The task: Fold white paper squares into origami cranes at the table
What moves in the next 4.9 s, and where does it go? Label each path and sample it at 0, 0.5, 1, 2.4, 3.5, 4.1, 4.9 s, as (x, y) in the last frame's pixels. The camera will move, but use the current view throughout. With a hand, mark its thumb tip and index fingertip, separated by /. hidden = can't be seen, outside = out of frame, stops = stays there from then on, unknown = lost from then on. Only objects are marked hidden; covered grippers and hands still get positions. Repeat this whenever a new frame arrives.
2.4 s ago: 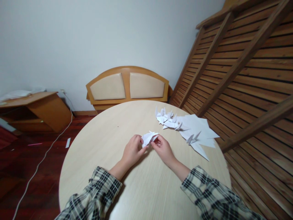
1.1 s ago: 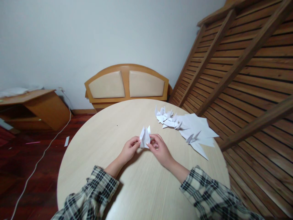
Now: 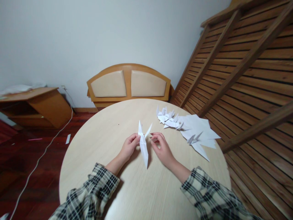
right hand: (152, 142)/(150, 141) (147, 144)/(148, 141) (150, 141)/(152, 138) (149, 143)/(149, 137) (149, 149)/(145, 149) (149, 148)/(142, 146) (144, 156)/(139, 154)

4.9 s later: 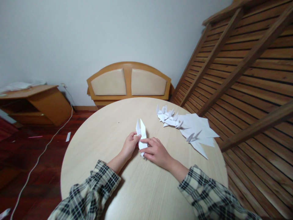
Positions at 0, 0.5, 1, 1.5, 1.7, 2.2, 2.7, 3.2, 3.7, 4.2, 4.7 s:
white creased origami paper: (142, 137) (142, 136) (146, 142) (146, 146) (145, 148) (145, 150) (150, 149) (145, 145) stops
left hand: (143, 135)/(141, 134) (141, 135)/(139, 134) (146, 139)/(144, 137) (145, 140)/(144, 143) (145, 140)/(144, 145) (144, 139)/(142, 140) (146, 140)/(145, 141) (145, 141)/(143, 144) (145, 140)/(145, 143) (145, 140)/(144, 141) (145, 140)/(140, 131)
right hand: (143, 154)/(139, 152) (143, 155)/(141, 155) (151, 139)/(153, 134) (147, 141)/(150, 144) (149, 140)/(152, 146) (149, 140)/(154, 147) (153, 136)/(152, 142) (151, 138)/(153, 141) (149, 141)/(148, 141) (147, 141)/(145, 138) (147, 143)/(148, 138)

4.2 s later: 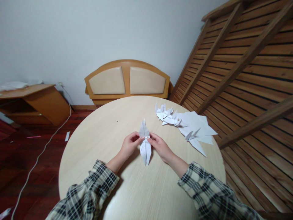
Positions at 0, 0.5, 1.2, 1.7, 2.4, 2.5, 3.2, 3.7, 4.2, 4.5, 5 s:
white creased origami paper: (145, 141) (145, 141) (144, 142) (144, 141) (144, 139) (144, 139) (146, 136) (146, 137) (145, 138) (146, 132) (143, 128)
left hand: (144, 138)/(143, 139) (143, 138)/(138, 129) (144, 136)/(142, 142) (144, 136)/(142, 141) (143, 137)/(140, 135) (143, 139)/(142, 135) (141, 136)/(139, 128) (141, 136)/(142, 136) (143, 136)/(141, 136) (141, 136)/(139, 132) (146, 138)/(147, 133)
right hand: (146, 139)/(143, 136) (145, 140)/(147, 136) (146, 141)/(147, 140) (148, 140)/(147, 139) (148, 138)/(147, 139) (148, 138)/(147, 139) (150, 136)/(150, 136) (150, 136)/(149, 137) (149, 137)/(147, 139) (153, 135)/(150, 134) (148, 140)/(144, 136)

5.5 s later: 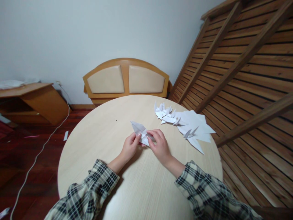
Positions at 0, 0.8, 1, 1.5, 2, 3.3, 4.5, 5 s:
white creased origami paper: (142, 134) (144, 138) (142, 138) (142, 140) (145, 136) (148, 138) (144, 136) (145, 135)
left hand: (141, 135)/(143, 138) (140, 135)/(141, 139) (139, 133)/(140, 136) (140, 134)/(141, 138) (144, 137)/(139, 135) (142, 137)/(142, 136) (141, 136)/(139, 135) (140, 137)/(139, 134)
right hand: (149, 138)/(147, 132) (151, 136)/(147, 135) (148, 135)/(146, 137) (145, 139)/(142, 139) (146, 138)/(145, 136) (151, 134)/(154, 129) (152, 135)/(151, 138) (153, 134)/(151, 136)

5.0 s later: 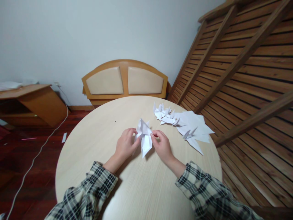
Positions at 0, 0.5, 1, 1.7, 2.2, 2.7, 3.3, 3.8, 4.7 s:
white creased origami paper: (144, 136) (143, 131) (139, 129) (136, 126) (135, 127) (146, 130) (145, 130) (142, 131) (142, 132)
left hand: (139, 137)/(138, 135) (129, 130)/(131, 129) (123, 128)/(125, 125) (125, 127)/(124, 123) (125, 126)/(122, 122) (122, 124)/(123, 119) (138, 135)/(136, 128) (130, 129)/(130, 136) (134, 131)/(136, 129)
right hand: (152, 134)/(150, 136) (155, 132)/(153, 133) (155, 131)/(153, 132) (152, 140)/(144, 137) (148, 140)/(146, 140) (155, 129)/(155, 133) (157, 130)/(156, 130) (156, 133)/(155, 131) (146, 141)/(141, 137)

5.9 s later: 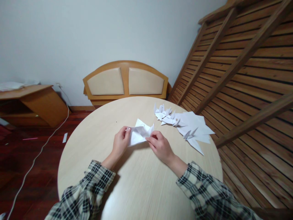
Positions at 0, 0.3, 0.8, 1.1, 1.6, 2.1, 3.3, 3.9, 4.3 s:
white creased origami paper: (140, 133) (139, 134) (143, 126) (142, 126) (144, 127) (141, 129) (137, 130) (135, 129) (134, 127)
left hand: (131, 130)/(132, 132) (130, 129)/(131, 133) (129, 130)/(129, 129) (132, 134)/(129, 126) (137, 137)/(137, 134) (134, 131)/(130, 137) (129, 127)/(129, 131) (124, 124)/(126, 125) (122, 123)/(123, 123)
right hand: (149, 140)/(145, 140) (149, 143)/(144, 142) (151, 137)/(149, 136) (151, 137)/(149, 137) (151, 138)/(150, 139) (150, 138)/(148, 139) (155, 135)/(148, 132) (154, 139)/(148, 137) (157, 134)/(151, 133)

